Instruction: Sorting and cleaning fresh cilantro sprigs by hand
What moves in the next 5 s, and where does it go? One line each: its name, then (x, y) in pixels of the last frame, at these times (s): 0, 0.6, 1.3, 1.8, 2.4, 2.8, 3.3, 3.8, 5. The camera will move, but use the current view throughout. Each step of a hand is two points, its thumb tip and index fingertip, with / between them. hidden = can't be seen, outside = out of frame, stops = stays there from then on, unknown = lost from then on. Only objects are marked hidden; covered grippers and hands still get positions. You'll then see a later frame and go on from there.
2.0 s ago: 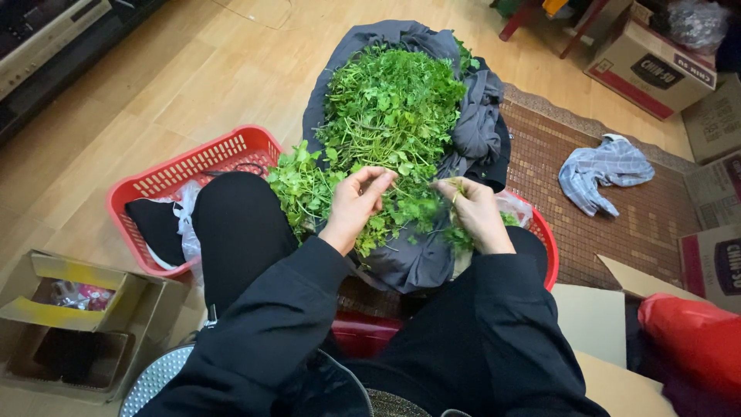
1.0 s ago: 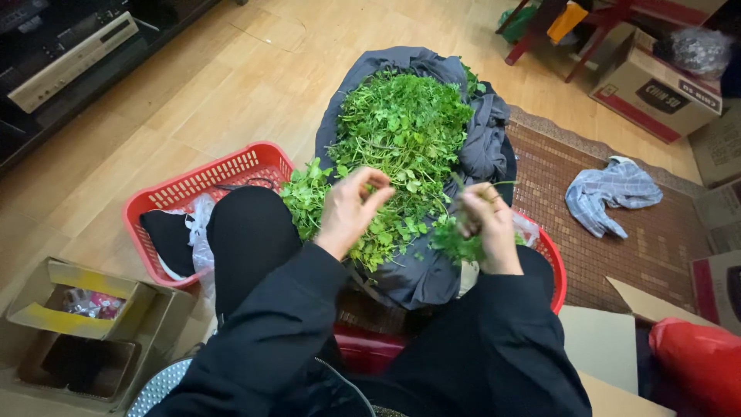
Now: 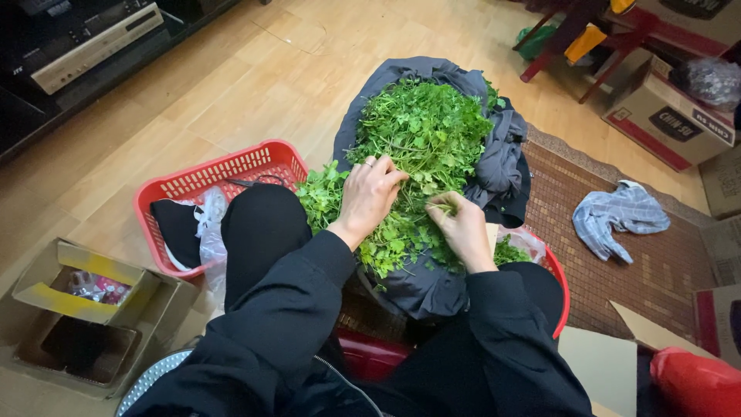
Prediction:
bunch of cilantro sprigs: (441, 235) (457, 243) (451, 246) (457, 235) (466, 234) (467, 235) (464, 237) (478, 230) (472, 256)
left hand: (395, 186)/(404, 178) (417, 204)/(425, 190) (422, 196)/(439, 177) (447, 249)/(441, 207) (430, 224)/(428, 197) (419, 201)/(411, 178) (444, 244)/(445, 207) (434, 233)/(437, 200) (428, 208)/(421, 184)
right hand: (428, 213)/(431, 205) (449, 212)/(451, 209) (436, 210)/(439, 204) (461, 195)/(461, 196) (497, 191)/(492, 190) (497, 193)/(486, 191) (492, 192)/(479, 188) (526, 193)/(513, 188) (464, 212)/(465, 221)

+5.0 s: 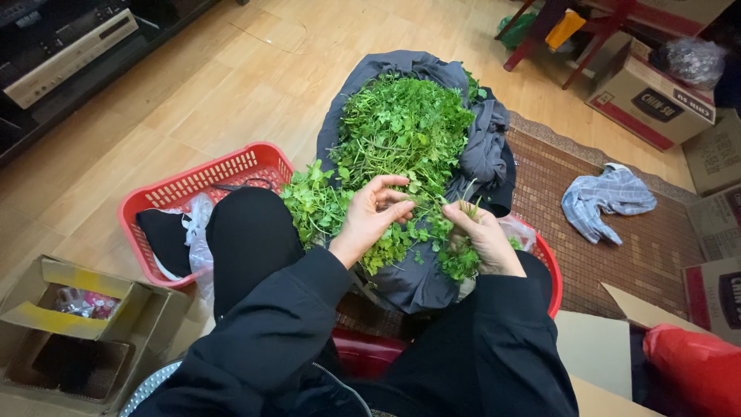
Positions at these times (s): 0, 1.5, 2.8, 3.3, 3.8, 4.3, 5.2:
bunch of cilantro sprigs: (459, 250) (446, 250) (470, 171) (423, 171) (417, 175) (418, 175) (460, 169)
left hand: (412, 204)/(405, 181) (395, 194)/(394, 179) (364, 140)/(367, 133) (395, 137)/(397, 135) (398, 148)/(385, 146) (390, 142)/(381, 138) (416, 207)/(424, 198)
right hand: (448, 207)/(450, 215) (425, 215)/(426, 219) (477, 126)/(472, 127) (415, 152)/(416, 131) (411, 159)/(406, 153) (411, 161)/(408, 154) (495, 125)/(477, 135)

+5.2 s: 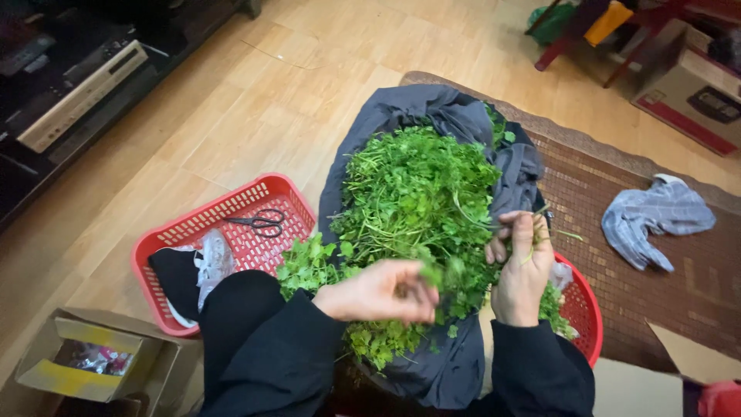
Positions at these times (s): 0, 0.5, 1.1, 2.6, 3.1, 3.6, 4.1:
bunch of cilantro sprigs: (484, 264) (473, 275) (526, 259) (531, 278) (530, 289) (520, 279) (497, 279)
left hand: (429, 313)/(440, 298) (450, 306)/(440, 291) (404, 239)/(404, 231) (423, 263)/(430, 257) (434, 274)/(439, 265) (424, 253)/(427, 245) (417, 250)/(420, 241)
right hand: (530, 215)/(507, 220) (502, 219)/(481, 222) (620, 228)/(583, 218) (622, 228)/(611, 220) (605, 214)/(599, 207) (591, 219)/(570, 209) (483, 244)/(478, 232)

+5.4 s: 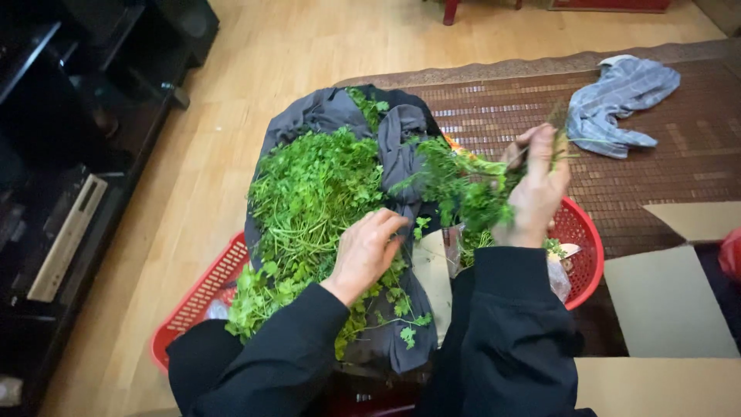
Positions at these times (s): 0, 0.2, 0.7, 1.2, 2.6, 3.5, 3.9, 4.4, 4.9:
bunch of cilantro sprigs: (477, 191) (472, 196) (454, 197) (409, 223) (412, 229) (456, 194) (426, 225) (428, 217) (501, 201)
left hand: (399, 240)/(405, 226) (448, 251)/(430, 229) (376, 235)/(369, 232) (370, 215)/(358, 211) (395, 198)/(388, 190) (374, 265)/(370, 261) (371, 238)/(372, 232) (384, 273)/(383, 269) (362, 306)/(355, 277)
right hand: (558, 128)/(525, 141) (537, 129)/(508, 143) (499, 121)/(485, 135) (395, 177)/(397, 176) (409, 177)/(393, 175) (528, 150)/(506, 159) (442, 158)/(428, 180) (460, 149)/(446, 169) (548, 131)/(528, 143)

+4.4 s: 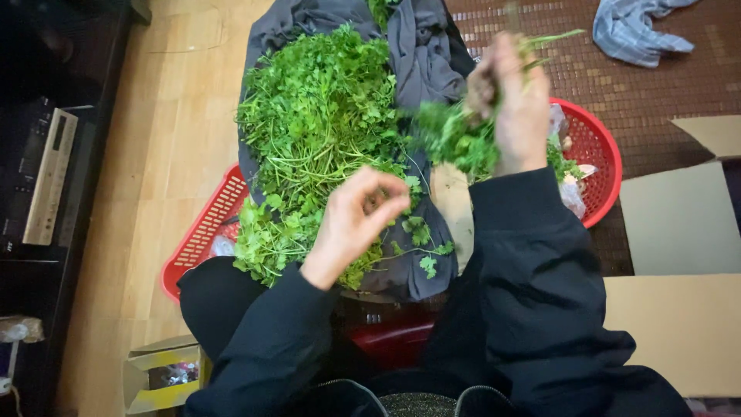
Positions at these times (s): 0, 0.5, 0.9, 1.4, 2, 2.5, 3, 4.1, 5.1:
bunch of cilantro sprigs: (465, 130) (550, 108) (582, 117) (555, 122) (517, 167) stops
large heap of cilantro: (322, 114) (322, 114) (322, 114) (322, 114) (322, 114) (322, 114) (322, 100) (329, 128) (335, 161)
left hand: (403, 202)/(402, 198) (378, 239)/(369, 209) (299, 183)/(281, 158) (302, 193)/(292, 170) (259, 146)/(243, 126) (256, 136)/(229, 124) (305, 154)/(271, 137) (324, 201)/(323, 175) (320, 198)/(300, 194)
right hand: (506, 41)/(482, 73) (613, 17)/(580, 38) (595, 83)/(585, 95) (534, 137)/(529, 139) (474, 100)/(468, 78) (331, 136)/(343, 129) (326, 146)/(329, 130) (397, 172)/(410, 138) (386, 212)/(395, 213)

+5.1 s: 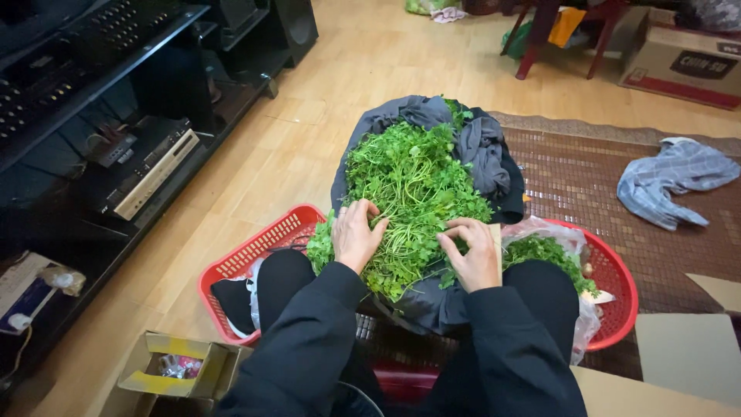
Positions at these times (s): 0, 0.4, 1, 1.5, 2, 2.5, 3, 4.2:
single cilantro sprig: hidden hidden hidden hidden hidden (410, 236) (449, 234) (466, 229)
left hand: (387, 223)/(374, 216) (382, 211)/(379, 208) (376, 227)/(374, 221) (384, 239)/(382, 232) (384, 241)/(381, 236) (395, 248)/(395, 242) (370, 239)/(377, 231) (403, 254)/(398, 228)
right hand: (438, 238)/(443, 241) (447, 231)/(450, 235) (455, 225)/(459, 221) (411, 234)/(421, 204) (478, 224)/(463, 190) (419, 238)/(412, 229) (474, 209)/(463, 199) (471, 209)/(460, 200)

